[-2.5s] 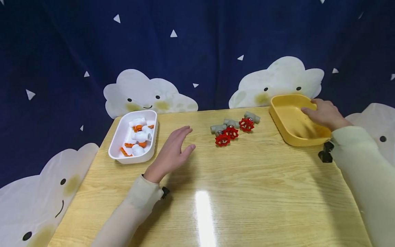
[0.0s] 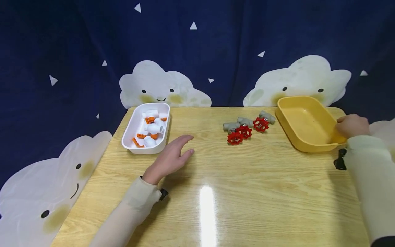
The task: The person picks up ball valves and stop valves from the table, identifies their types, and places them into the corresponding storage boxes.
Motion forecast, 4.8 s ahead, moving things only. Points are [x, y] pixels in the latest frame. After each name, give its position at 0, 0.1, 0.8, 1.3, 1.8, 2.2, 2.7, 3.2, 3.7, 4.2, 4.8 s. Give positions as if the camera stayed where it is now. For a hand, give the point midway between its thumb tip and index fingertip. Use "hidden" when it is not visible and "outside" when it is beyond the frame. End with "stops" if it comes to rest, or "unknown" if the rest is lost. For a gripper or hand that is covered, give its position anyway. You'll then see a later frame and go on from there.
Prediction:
yellow plastic storage box: hidden hidden hidden [287, 125] [275, 127] [263, 129] [252, 130] [249, 132] stops
gray stop valve with red handwheel: [233, 133] [233, 133] [233, 133] [228, 137] [226, 140] [215, 141] [206, 141] stops
gray stop valve with red handwheel: [244, 127] [244, 127] [244, 127] [238, 130] [232, 130] [221, 131] [211, 131] stops
gray stop valve with red handwheel: [264, 121] [264, 121] [257, 123] [252, 124] [240, 123] [230, 123] [220, 124] stops

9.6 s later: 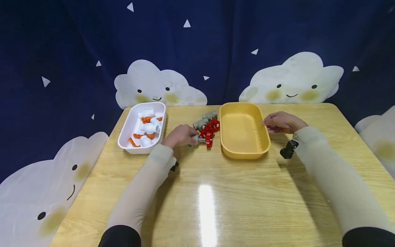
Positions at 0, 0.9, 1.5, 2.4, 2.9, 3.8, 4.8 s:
gray stop valve with red handwheel: [201, 139] [202, 141] [202, 140] [199, 127] [203, 121] [214, 117] [223, 114]
left hand: [200, 138] [200, 140] [201, 140] [201, 130] [204, 127] [211, 122] [218, 117]

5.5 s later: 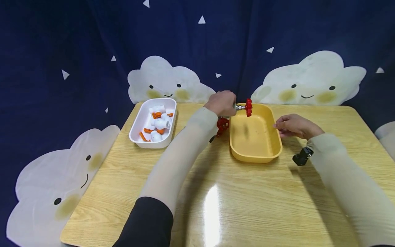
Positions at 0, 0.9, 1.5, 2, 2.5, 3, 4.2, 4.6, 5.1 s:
gray stop valve with red handwheel: [240, 108] [244, 110] [250, 113] [247, 115] [250, 115] [249, 116] [246, 120] stops
left hand: [234, 111] [237, 113] [244, 116] [242, 117] [245, 117] [245, 118] stops

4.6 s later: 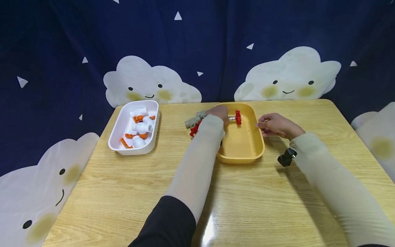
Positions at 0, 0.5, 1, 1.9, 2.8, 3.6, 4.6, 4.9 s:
left hand: [227, 121] [227, 118] [216, 104] [184, 115] [192, 117] [196, 123] [194, 128] [190, 131]

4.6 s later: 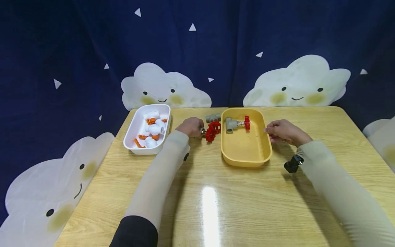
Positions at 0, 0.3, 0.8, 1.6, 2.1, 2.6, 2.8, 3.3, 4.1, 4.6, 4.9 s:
gray stop valve with red handwheel: [204, 132] [203, 134] [203, 134] [203, 134] [203, 134] [203, 135] [203, 135] [199, 136] [198, 128] [200, 124] [203, 124]
left hand: [203, 131] [200, 133] [198, 134] [197, 136] [198, 136] [198, 139] [198, 140] [193, 142] [194, 134] [198, 130] [200, 130]

